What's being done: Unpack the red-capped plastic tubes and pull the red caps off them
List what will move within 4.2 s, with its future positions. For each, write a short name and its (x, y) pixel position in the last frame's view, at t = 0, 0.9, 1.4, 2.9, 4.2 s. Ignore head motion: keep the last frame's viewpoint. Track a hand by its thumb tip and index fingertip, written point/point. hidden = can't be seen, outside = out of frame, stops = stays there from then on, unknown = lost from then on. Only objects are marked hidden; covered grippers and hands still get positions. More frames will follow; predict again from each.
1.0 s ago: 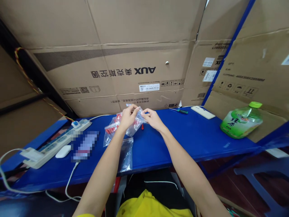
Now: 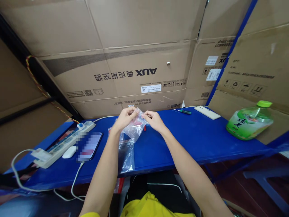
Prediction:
clear zip bag: (135, 127) (117, 154) (104, 151) stops
clear zip bag: hidden (114, 130) (118, 105) (136, 126) (137, 122)
bunch of red-capped plastic tubes: hidden (113, 131) (117, 104) hidden hidden
left hand: (140, 111)/(138, 116) (115, 126)/(112, 125) (112, 99)/(112, 99) (141, 112)/(140, 118) (141, 115)/(140, 117)
right hand: (141, 115)/(143, 119) (116, 147)/(118, 142) (118, 133)/(121, 131) (141, 113)/(143, 119) (143, 116)/(145, 119)

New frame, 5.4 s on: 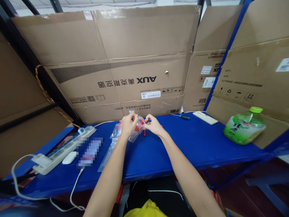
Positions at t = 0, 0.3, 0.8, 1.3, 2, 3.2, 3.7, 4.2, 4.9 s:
clear zip bag: (137, 128) (143, 121) (137, 115) (135, 114) (135, 117) (137, 116) (137, 119) (134, 120) (136, 132)
bunch of red-capped plastic tubes: (138, 127) (143, 120) (138, 118) (135, 118) (137, 121) (139, 120) (147, 121) (151, 123) (148, 124)
left hand: (137, 116)/(136, 121) (137, 113)/(138, 121) (135, 112)/(136, 110) (133, 111)/(134, 110) (133, 113)/(135, 114) (133, 112)/(133, 116) (131, 113)/(131, 118) (129, 115)/(129, 118) (143, 125)/(139, 127)
right hand: (143, 125)/(147, 121) (150, 119)/(151, 115) (147, 117)/(149, 117) (143, 120)/(142, 116) (139, 125)/(138, 119) (144, 119)/(145, 117) (151, 117)/(152, 117) (154, 121)/(154, 121) (150, 123)/(150, 124)

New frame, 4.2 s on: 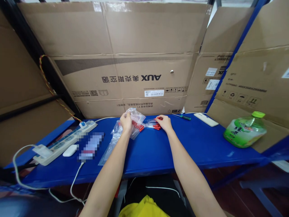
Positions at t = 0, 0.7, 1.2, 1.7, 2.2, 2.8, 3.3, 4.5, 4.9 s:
clear zip bag: (135, 117) (137, 129) (137, 118) (137, 117) (143, 117) (144, 115) (144, 119) (144, 130) (142, 129)
left hand: (131, 111)/(132, 115) (145, 122)/(141, 124) (133, 110)/(132, 113) (132, 113)/(132, 113) (136, 112)/(135, 116) (140, 113)/(137, 110) (145, 113)/(146, 114) (150, 118)/(149, 119) (147, 115)/(143, 119)
right hand: (156, 119)/(156, 119) (152, 121)/(152, 122) (154, 132)/(150, 127) (149, 125)/(151, 123) (150, 121)/(154, 118) (153, 118)/(153, 118) (148, 121)/(149, 121) (149, 120)/(150, 122) (148, 120)/(152, 125)

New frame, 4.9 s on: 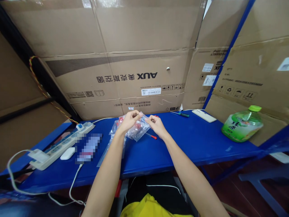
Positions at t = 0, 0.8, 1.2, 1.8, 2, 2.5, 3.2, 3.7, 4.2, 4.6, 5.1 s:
clear zip bag: (139, 128) (135, 123) (115, 148) (112, 151) stops
clear zip bag: hidden hidden (134, 129) (134, 129) (134, 129) (134, 129) (140, 120) (141, 111) (139, 113) (139, 114) (143, 116)
bunch of red-capped plastic tubes: hidden hidden (135, 127) (135, 127) (135, 127) (135, 127) (141, 119) (142, 112) (141, 117) (142, 118) (144, 119)
single red-capped plastic tube: (151, 136) (151, 136) (144, 126) (145, 125) (144, 125) hidden hidden hidden hidden hidden hidden
left hand: (144, 114)/(141, 119) (135, 109)/(133, 114) (115, 129)/(114, 129) (127, 142)/(123, 134) (126, 143)/(122, 134) (125, 143)/(121, 133) (118, 133)/(119, 130) (143, 106)/(142, 111) (140, 111)/(142, 115) (142, 112)/(142, 116) (142, 113)/(143, 116)
right hand: (145, 119)/(150, 124) (149, 115)/(154, 124) (147, 137)/(147, 133) (153, 129)/(150, 129) (152, 129)/(149, 128) (149, 124)/(147, 123) (146, 112)/(145, 113) (145, 112)/(145, 109) (143, 114)/(142, 114) (143, 116)/(144, 117) (145, 114)/(146, 117)

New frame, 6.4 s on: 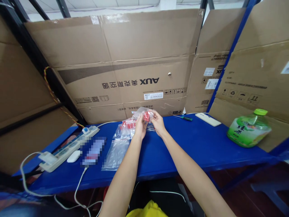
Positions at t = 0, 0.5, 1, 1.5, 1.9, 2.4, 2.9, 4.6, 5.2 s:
clear zip bag: (144, 115) (139, 116) (139, 117) (141, 117) (140, 118) (141, 118) (138, 118) (138, 116) (131, 119)
bunch of red-capped plastic tubes: (146, 118) (142, 119) (141, 118) (143, 119) (141, 121) (141, 121) (140, 122) (143, 124) (149, 120)
left hand: (142, 113)/(146, 114) (141, 115)/(140, 111) (140, 113)/(141, 114) (141, 115)/(143, 115) (137, 116)/(142, 114) (139, 116)/(139, 115) (135, 115)/(138, 115) unknown
right hand: (149, 117)/(148, 110) (146, 121)/(146, 115) (146, 120)/(146, 114) (146, 121)/(147, 116) (145, 120)/(146, 117) (145, 120)/(146, 117) (144, 122)/(145, 120) (141, 127)/(144, 122) (153, 121)/(152, 118)

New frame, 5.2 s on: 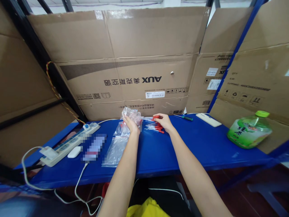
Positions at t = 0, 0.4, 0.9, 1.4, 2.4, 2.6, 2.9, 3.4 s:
clear zip bag: (132, 116) (136, 115) (142, 117) (146, 115) (148, 116) (147, 125) (147, 125) (147, 127)
bunch of red-capped plastic tubes: (152, 118) (153, 122) (156, 125) stops
left hand: (125, 115)/(125, 113) (132, 111)/(132, 112) (145, 113)/(141, 111) (137, 111)/(139, 112) (143, 112)/(138, 107) (148, 113)/(147, 113) (146, 113)/(147, 115) (151, 117)/(150, 117)
right hand: (154, 119)/(153, 117) (157, 123)/(154, 121) (150, 115)/(149, 116) (157, 111)/(157, 111) (154, 113)/(152, 116) (152, 116)/(152, 120) (152, 116)/(152, 119) (150, 117)/(150, 119)

